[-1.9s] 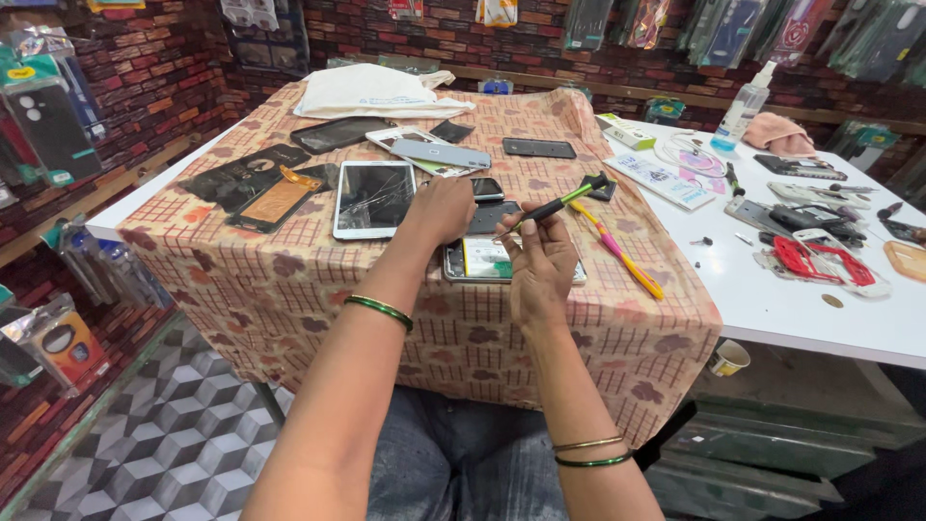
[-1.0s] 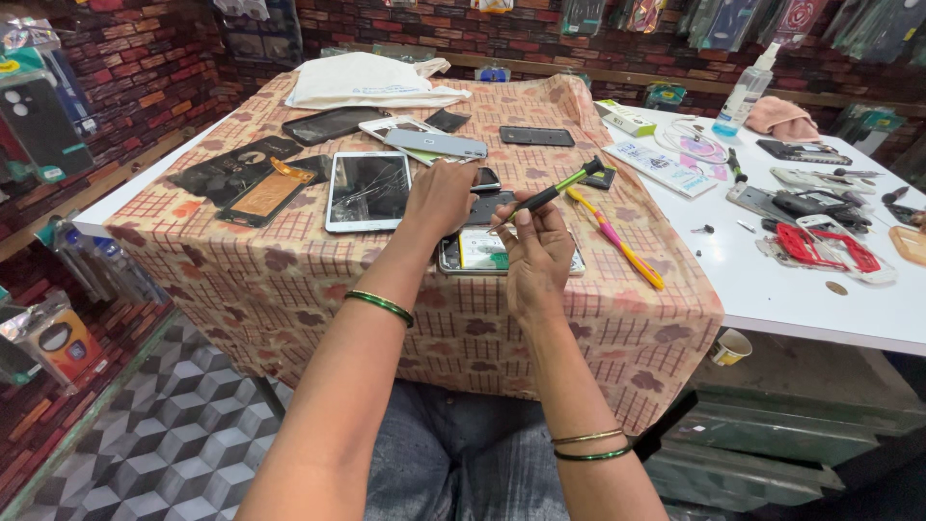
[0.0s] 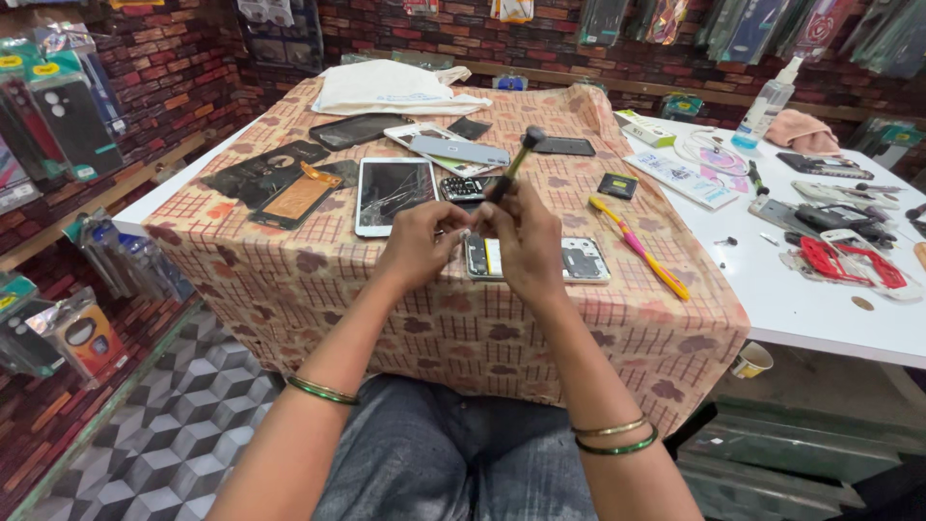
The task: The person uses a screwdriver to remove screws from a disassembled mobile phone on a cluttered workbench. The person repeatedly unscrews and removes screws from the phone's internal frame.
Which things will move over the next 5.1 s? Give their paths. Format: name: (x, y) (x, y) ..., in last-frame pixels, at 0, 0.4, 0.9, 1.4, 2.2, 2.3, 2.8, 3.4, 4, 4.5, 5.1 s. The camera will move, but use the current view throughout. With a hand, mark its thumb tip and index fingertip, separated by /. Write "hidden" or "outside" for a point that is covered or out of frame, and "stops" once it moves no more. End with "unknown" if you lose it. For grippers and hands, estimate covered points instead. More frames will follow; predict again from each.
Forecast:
black and green precision screwdriver: (506, 178) (527, 186) (495, 198) (498, 197) (491, 203) (492, 204) (498, 205) (484, 208) (491, 203) stops
left hand: (462, 232)/(463, 219) (456, 236)/(467, 224) (457, 238)/(466, 224) (457, 236)/(465, 223) (494, 182)/(509, 170) (500, 180)/(517, 172) (517, 196)/(500, 186) (493, 194)/(507, 189) (510, 203)/(494, 195) (496, 203)/(493, 191) (496, 197)/(513, 190)
right hand: (491, 209)/(493, 200) (504, 208)/(504, 198) (486, 225)/(482, 213) (488, 226)/(486, 214) (488, 229)/(484, 222) (490, 229)/(484, 222) (487, 229)/(497, 214) (492, 224)/(479, 213) (489, 228)/(489, 220) stops

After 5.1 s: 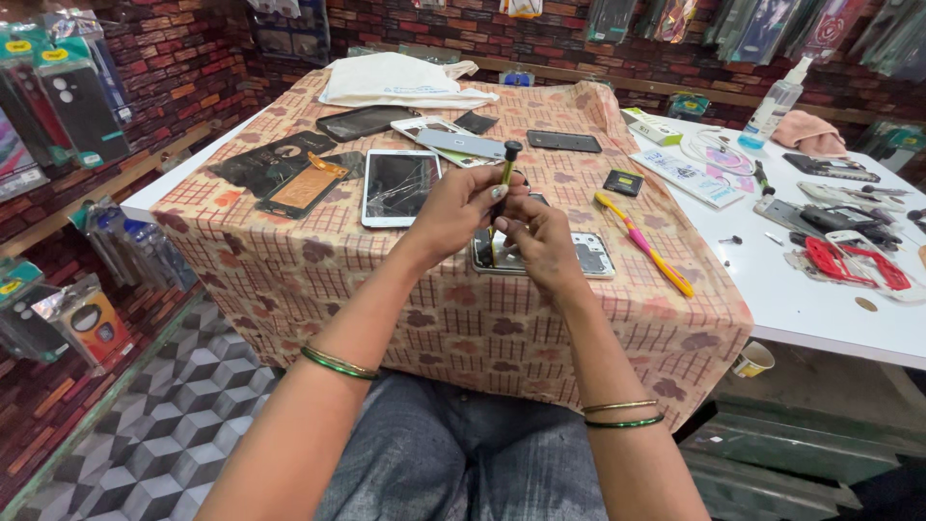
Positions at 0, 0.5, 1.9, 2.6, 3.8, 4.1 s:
left hand: (505, 190)/(522, 184) (520, 209)/(498, 194) (528, 198)/(510, 175) (511, 196)/(488, 187) (519, 212)/(488, 195) (500, 199)/(514, 171)

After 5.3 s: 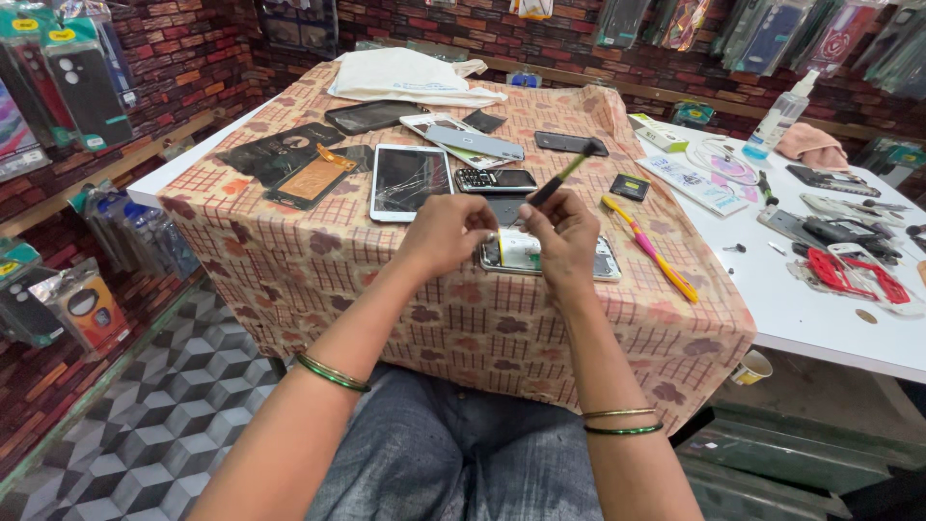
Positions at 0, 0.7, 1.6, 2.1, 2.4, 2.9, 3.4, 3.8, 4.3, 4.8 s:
black and green precision screwdriver: (553, 185) (580, 187) (590, 186) (589, 187) (592, 188) (562, 185) (546, 184) (559, 193) (551, 192) (543, 192)
left hand: (487, 232)/(491, 224) (482, 239)/(486, 234) (505, 201)/(501, 199) (502, 198)/(504, 195) (501, 176)/(501, 172) (403, 387)/(381, 385) (348, 446)/(332, 438) (369, 409)/(361, 401) (435, 266)/(439, 261) (535, 193)/(544, 171)
right hand: (522, 208)/(532, 204) (546, 198)/(552, 197) (550, 197)/(556, 198) (548, 199)/(554, 197) (553, 199)/(562, 187) (531, 208)/(540, 189) (527, 204)/(525, 193) (550, 192)/(543, 190) (539, 203)/(532, 187) (530, 203)/(526, 191)

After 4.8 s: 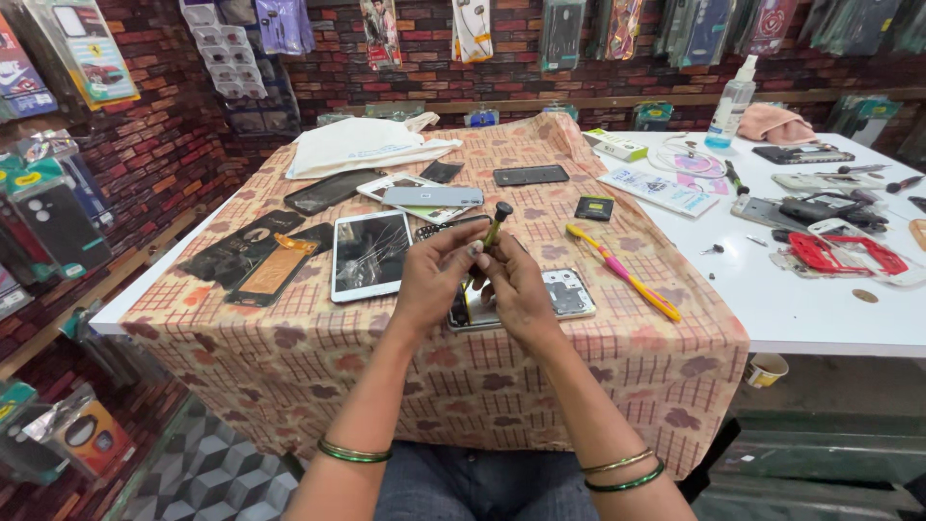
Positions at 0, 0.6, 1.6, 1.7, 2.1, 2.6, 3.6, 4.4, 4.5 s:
black and green precision screwdriver: (488, 243) (465, 247) (463, 247) (460, 247) (463, 254) (462, 251) (446, 251) stops
left hand: (479, 247)/(485, 222) (464, 249)/(482, 237) (463, 252)/(475, 241) (464, 256)/(467, 242) (473, 262)/(470, 245) (465, 256)/(465, 242) (465, 255)/(449, 251) (460, 256)/(442, 242) (467, 260)/(449, 241)
right hand: (477, 257)/(471, 245) (467, 267)/(465, 255) (460, 273)/(452, 264) (463, 273)/(459, 258) (461, 273)/(466, 259) (459, 276)/(451, 261) (453, 277)/(455, 257) stops

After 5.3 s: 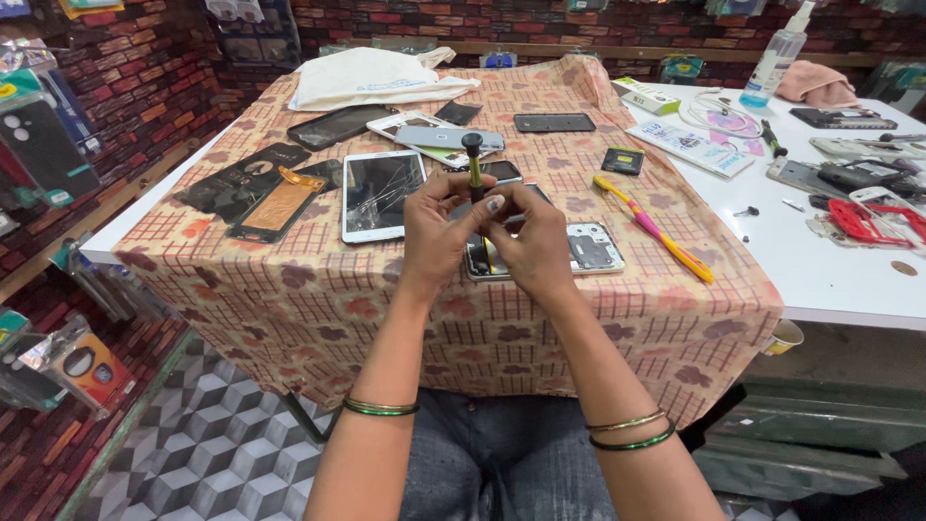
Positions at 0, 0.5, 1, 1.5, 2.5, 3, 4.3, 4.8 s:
left hand: (496, 202)/(489, 181) (478, 188)/(489, 166) (492, 196)/(494, 182) (490, 196)/(491, 168) (493, 200)/(490, 173) (485, 191)/(489, 165) (493, 196)/(495, 180) (496, 199)/(491, 168)

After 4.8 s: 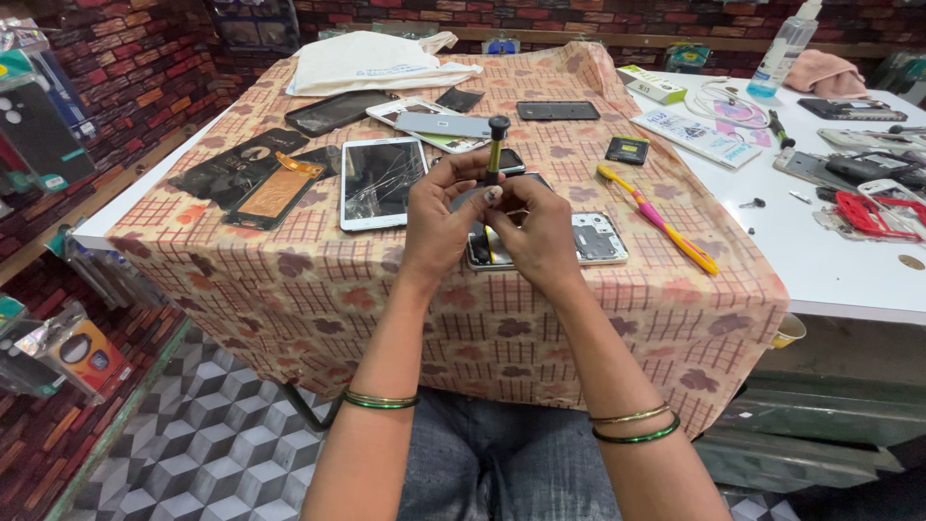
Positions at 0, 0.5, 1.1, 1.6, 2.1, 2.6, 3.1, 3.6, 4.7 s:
black and green precision screwdriver: (492, 178) (568, 167) (587, 183) (588, 183) (590, 184) (589, 182) (532, 173) (506, 181) (492, 178)
left hand: (499, 188)/(494, 156) (485, 200)/(485, 192) (479, 226)/(481, 226) (470, 223)/(475, 216) (483, 186)/(477, 181) (481, 179)/(478, 176) (458, 174)/(454, 173) (459, 187)/(461, 183) (500, 159)/(517, 154)
right hand: (485, 208)/(490, 192) (522, 180)/(532, 176) (535, 177)/(545, 178) (534, 178)/(544, 177) (536, 179)/(548, 176) (536, 179)/(546, 178) (494, 203)/(516, 175) (492, 211)/(496, 184) (489, 219)/(486, 202)

